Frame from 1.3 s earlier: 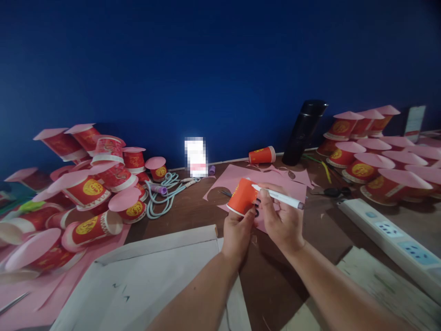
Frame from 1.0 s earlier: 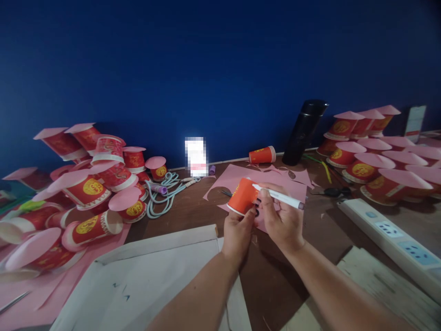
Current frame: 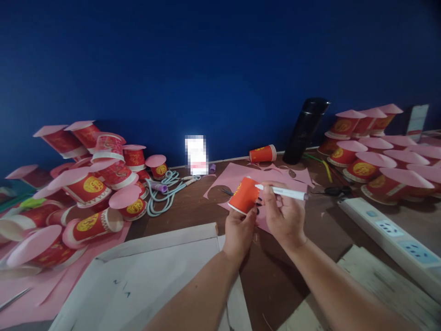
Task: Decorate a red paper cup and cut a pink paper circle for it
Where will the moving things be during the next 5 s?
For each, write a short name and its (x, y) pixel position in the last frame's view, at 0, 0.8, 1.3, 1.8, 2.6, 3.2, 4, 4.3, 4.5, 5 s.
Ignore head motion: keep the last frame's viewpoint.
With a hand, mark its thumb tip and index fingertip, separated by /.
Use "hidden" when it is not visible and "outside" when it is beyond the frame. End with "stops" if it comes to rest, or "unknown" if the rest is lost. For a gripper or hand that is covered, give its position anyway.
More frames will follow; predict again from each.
white marker pen: (281, 191) (277, 193) (291, 191) (285, 190) (283, 191) stops
right hand: (266, 190)/(262, 184) (262, 191)/(257, 188) (274, 187)/(269, 179) (269, 187)/(265, 181) (267, 187)/(263, 182) (266, 189)/(261, 185) (267, 189)/(264, 180) stops

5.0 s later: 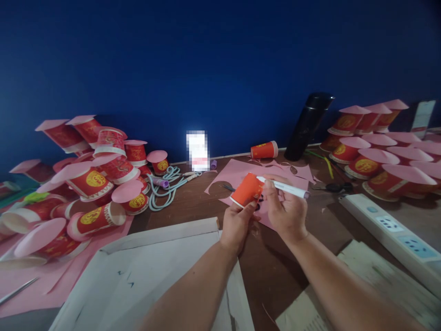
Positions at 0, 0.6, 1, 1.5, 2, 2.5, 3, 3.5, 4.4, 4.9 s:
left hand: (257, 201)/(257, 205) (253, 200)/(254, 201) (251, 200)/(253, 199) (252, 200)/(253, 199) (252, 200)/(253, 199) (249, 198)/(250, 197) (250, 198)/(251, 200) stops
right hand: (268, 184)/(264, 176) (268, 183)/(265, 176) (268, 183)/(265, 177) (263, 188)/(258, 182) (262, 188)/(256, 182) (262, 188)/(257, 182) (264, 187)/(259, 180) (267, 185)/(264, 176) (267, 185)/(263, 179) (267, 185)/(262, 181)

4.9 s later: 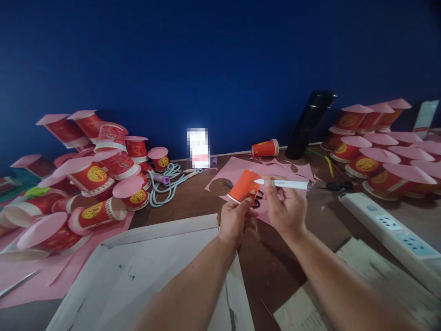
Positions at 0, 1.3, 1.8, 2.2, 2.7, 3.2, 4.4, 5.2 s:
left hand: (252, 197)/(253, 197) (251, 197)/(252, 198) (243, 192)/(244, 191) (240, 191)/(245, 188) (251, 195)/(249, 190) (247, 193)/(244, 189) stops

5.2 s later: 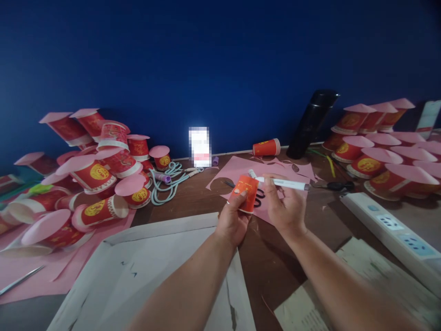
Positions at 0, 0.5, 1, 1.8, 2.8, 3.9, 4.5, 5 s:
right hand: (267, 182)/(263, 176) (265, 183)/(261, 176) (266, 182)/(262, 177) (264, 183)/(261, 179) (264, 185)/(258, 181) (261, 186)/(256, 183) (262, 185)/(258, 182) (264, 185)/(260, 180)

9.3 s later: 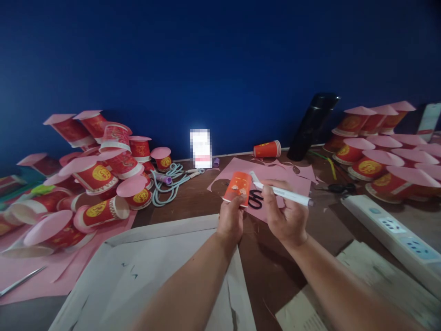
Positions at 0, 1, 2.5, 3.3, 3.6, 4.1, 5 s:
red paper cup: (238, 188) (242, 185) (242, 183) (239, 180) (245, 183) stops
white marker pen: (284, 193) (278, 193) (275, 193) (276, 192) (277, 190) (274, 190) (273, 190)
left hand: (246, 195)/(245, 188) (255, 197)/(251, 185) (238, 190)/(237, 189) (249, 195)/(247, 191) (240, 192)/(239, 193) (238, 194)/(236, 195) (243, 193)/(242, 194)

